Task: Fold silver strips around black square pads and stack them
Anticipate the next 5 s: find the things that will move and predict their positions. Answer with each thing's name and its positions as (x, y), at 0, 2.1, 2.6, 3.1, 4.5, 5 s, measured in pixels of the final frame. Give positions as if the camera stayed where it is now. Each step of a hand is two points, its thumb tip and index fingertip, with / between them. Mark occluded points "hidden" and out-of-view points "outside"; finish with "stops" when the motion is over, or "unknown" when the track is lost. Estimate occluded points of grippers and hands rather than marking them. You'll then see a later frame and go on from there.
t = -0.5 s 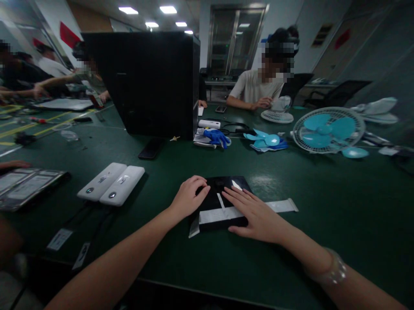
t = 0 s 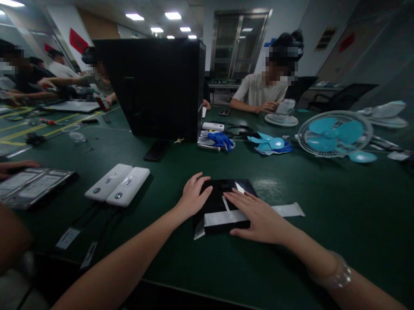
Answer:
black square pad: (228, 202) hidden outside outside hidden hidden
silver strip: (249, 214) hidden hidden outside (266, 230) (266, 231)
left hand: (210, 186)/(210, 178) (213, 188)/(210, 190) (213, 187)/(210, 190) (215, 188)/(215, 187) (225, 223)/(227, 222) (225, 224)/(225, 223)

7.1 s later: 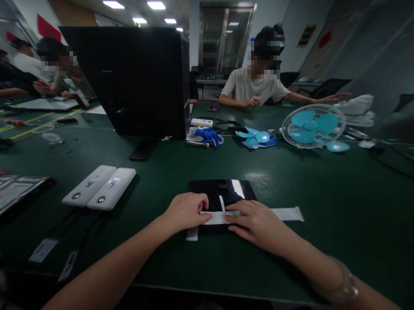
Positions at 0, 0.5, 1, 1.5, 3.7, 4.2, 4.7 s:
black square pad: (223, 201) (223, 201) (221, 203) (218, 203) hidden (380, 180) (380, 180)
left hand: (212, 216)/(206, 210) (214, 212)/(206, 205) (193, 176)/(187, 185) (191, 175)/(183, 182) (194, 178)/(189, 186) (195, 178)/(189, 186) (195, 175)/(198, 185)
right hand: (233, 227)/(223, 219) (233, 228)/(223, 219) (235, 224)/(224, 211) (235, 234)/(222, 195) unknown

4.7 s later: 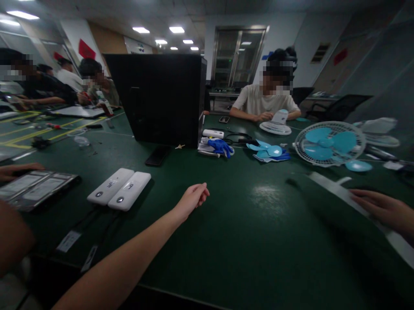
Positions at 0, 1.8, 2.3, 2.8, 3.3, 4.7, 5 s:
black square pad: (385, 197) (340, 199) (248, 192) (231, 208) (236, 205) (231, 206) (231, 206)
silver strip: hidden (252, 239) (246, 247) (243, 245) (242, 227) (250, 222) (250, 222)
left hand: (207, 184)/(209, 194) (228, 237)/(226, 238) (218, 247)/(216, 245) (216, 243)/(214, 243) (226, 224)/(223, 226) (213, 216)/(208, 213) (217, 204)/(208, 206)

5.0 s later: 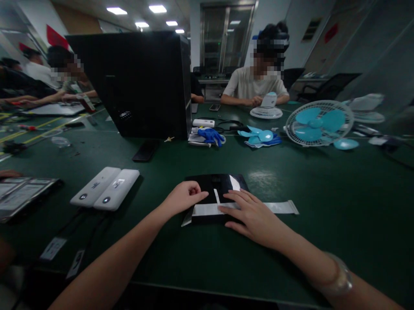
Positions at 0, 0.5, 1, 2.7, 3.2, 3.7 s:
black square pad: (217, 196) (216, 197) (216, 196) hidden (406, 188) (406, 188)
silver strip: (241, 208) (240, 208) (239, 209) hidden hidden (303, 187)
left hand: (207, 194)/(199, 197) (192, 173)/(184, 181) (191, 174)/(186, 181) (194, 175)/(187, 183) (193, 176)/(189, 183) (201, 179)/(203, 184)
right hand: (229, 223)/(220, 208) (231, 224)/(220, 202) (231, 223)/(216, 188) unknown

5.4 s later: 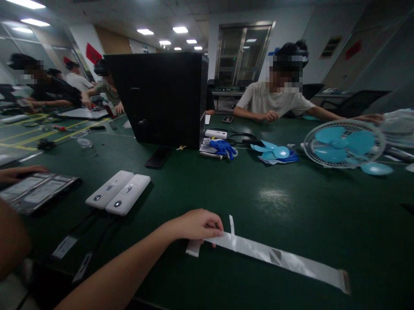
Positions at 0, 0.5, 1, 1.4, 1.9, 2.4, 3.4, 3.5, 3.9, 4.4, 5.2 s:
black square pad: hidden hidden (308, 194) (238, 212) (238, 226) (233, 217) (233, 217) (234, 218) (239, 223) (229, 224) (232, 225)
silver strip: (268, 254) (267, 252) (269, 264) (261, 249) (255, 243) (253, 231) stops
left hand: (222, 234)/(224, 237) (223, 234)/(224, 238) (224, 243)/(222, 245) (223, 235)/(222, 236) (225, 231)/(223, 232) (224, 227)/(221, 228) (222, 228)/(213, 222) (222, 228)/(212, 221) (214, 200)/(207, 206) (208, 190)/(202, 202) (210, 193)/(203, 204)

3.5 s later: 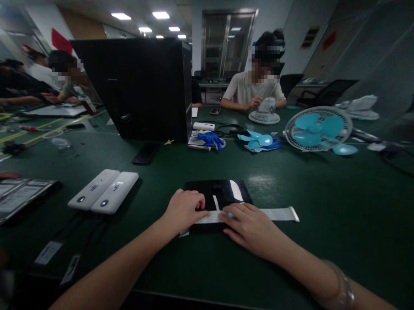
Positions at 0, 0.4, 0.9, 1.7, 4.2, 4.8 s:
black square pad: (217, 201) (221, 204) (210, 206) (211, 206) (391, 196) (391, 196)
left hand: (211, 214)/(202, 209) (203, 189)/(197, 196) (196, 180)/(192, 192) (198, 182)/(193, 194) (200, 186)/(194, 196) (205, 192)/(210, 194)
right hand: (227, 230)/(219, 218) (229, 232)/(218, 209) (227, 236)/(216, 205) (226, 234)/(215, 199) unknown

